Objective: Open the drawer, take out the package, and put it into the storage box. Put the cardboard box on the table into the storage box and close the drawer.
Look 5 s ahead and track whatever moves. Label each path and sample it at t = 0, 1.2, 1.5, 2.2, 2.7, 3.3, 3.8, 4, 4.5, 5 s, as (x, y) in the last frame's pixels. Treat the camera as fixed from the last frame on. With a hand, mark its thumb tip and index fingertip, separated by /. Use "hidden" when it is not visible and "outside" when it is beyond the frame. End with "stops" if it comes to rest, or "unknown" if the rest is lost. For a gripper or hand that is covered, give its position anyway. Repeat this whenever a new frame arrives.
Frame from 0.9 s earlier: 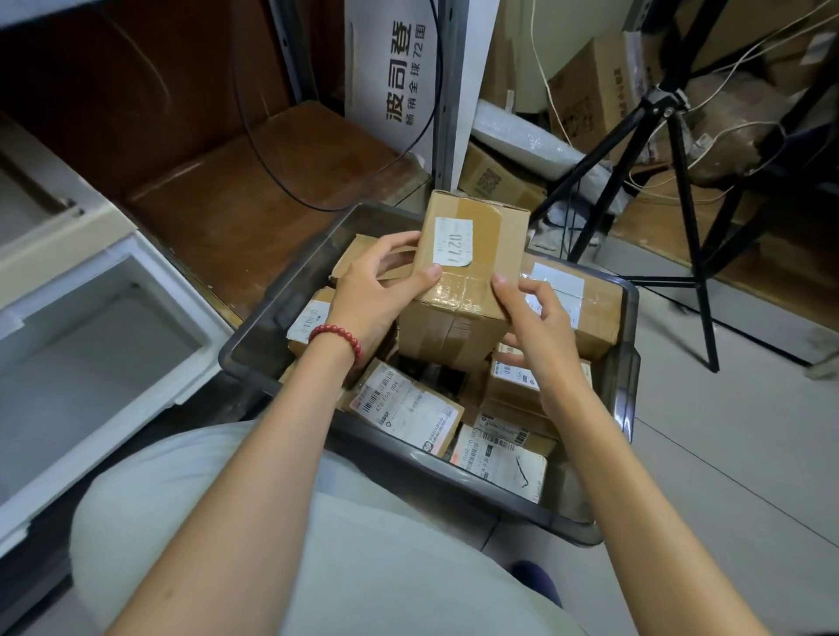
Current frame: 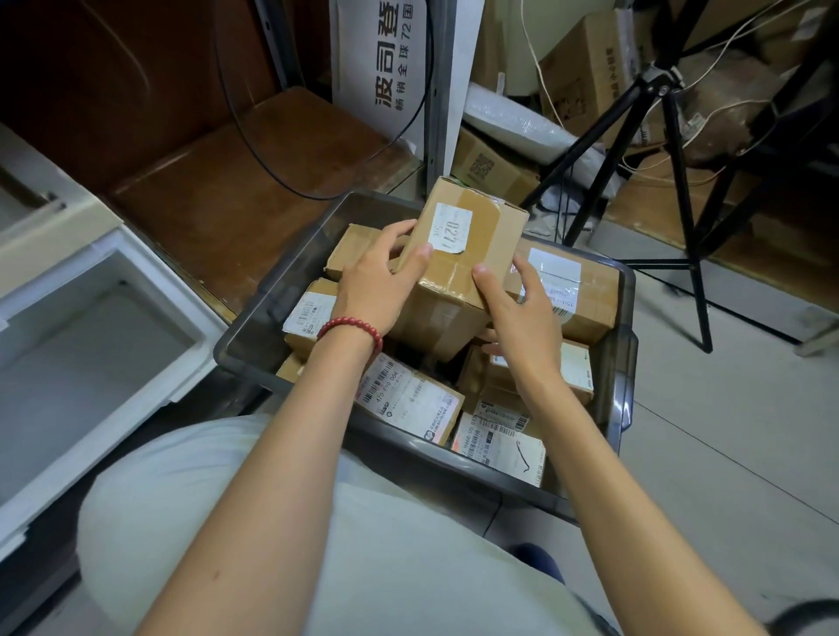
tall taped cardboard box with small white label: (452, 269) (450, 263) (434, 300) (422, 294) (452, 302) (451, 272) stops
translucent ribbed plastic drawer door: (52, 279) (52, 279) (52, 279) (52, 279) (52, 279) (52, 279) (52, 279) (52, 279) outside outside
left hand: (427, 237)/(417, 217) (402, 208)/(399, 190) (398, 235)/(399, 222) (377, 249)/(381, 228) (411, 277)/(400, 243) outside outside outside outside outside
right hand: (475, 261)/(506, 246) (485, 226)/(511, 206) (468, 248)/(487, 231) (448, 265)/(482, 238) (484, 222)/(491, 208) (84, 381)/(80, 310) outside outside outside outside

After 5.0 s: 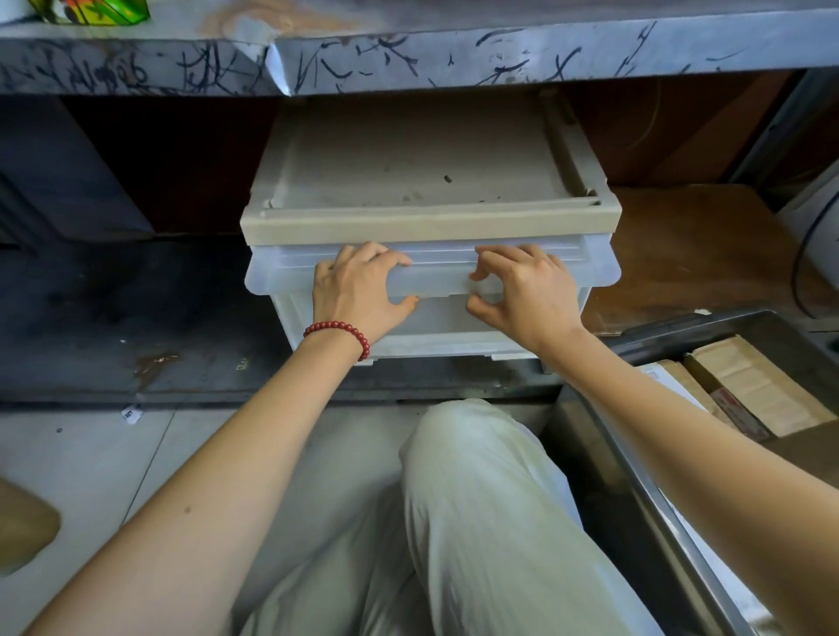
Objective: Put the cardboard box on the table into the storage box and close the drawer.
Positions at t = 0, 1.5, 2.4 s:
translucent ribbed plastic drawer door: (433, 266) (437, 321) (426, 302)
left hand: (416, 290)/(406, 258) (423, 448)/(414, 403) (409, 394)/(405, 363)
right hand: (474, 295)/(480, 277) (486, 441)/(481, 391) (462, 393)/(452, 362)

